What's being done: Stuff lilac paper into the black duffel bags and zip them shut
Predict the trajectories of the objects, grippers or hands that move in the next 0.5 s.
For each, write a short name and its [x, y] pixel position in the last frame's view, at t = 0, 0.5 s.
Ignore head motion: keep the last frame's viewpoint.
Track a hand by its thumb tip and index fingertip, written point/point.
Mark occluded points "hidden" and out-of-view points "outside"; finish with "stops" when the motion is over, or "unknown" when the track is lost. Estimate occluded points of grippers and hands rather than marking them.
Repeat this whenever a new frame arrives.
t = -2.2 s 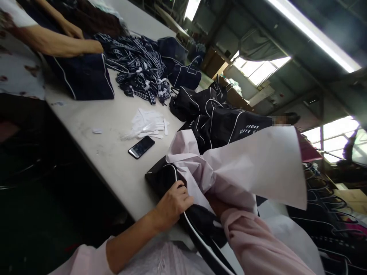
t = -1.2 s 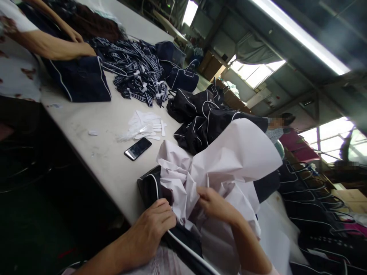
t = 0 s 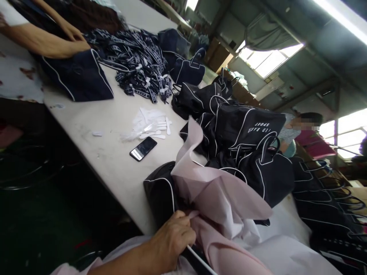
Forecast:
black duffel bag with white piping: [181, 222] [191, 225]
crumpled lilac paper sheet: [241, 188] [247, 179]
left hand: [188, 248]/[185, 251] [183, 193]/[181, 194]

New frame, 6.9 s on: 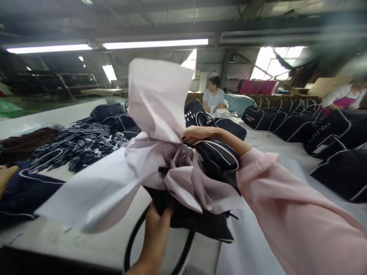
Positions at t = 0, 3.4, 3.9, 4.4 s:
black duffel bag with white piping: [192, 210] hidden [174, 234] [159, 228]
crumpled lilac paper sheet: [158, 157] [188, 183] [183, 218] hidden
right hand: [186, 132]/[184, 142] [192, 181]/[187, 180] [168, 209]/[169, 208] unknown

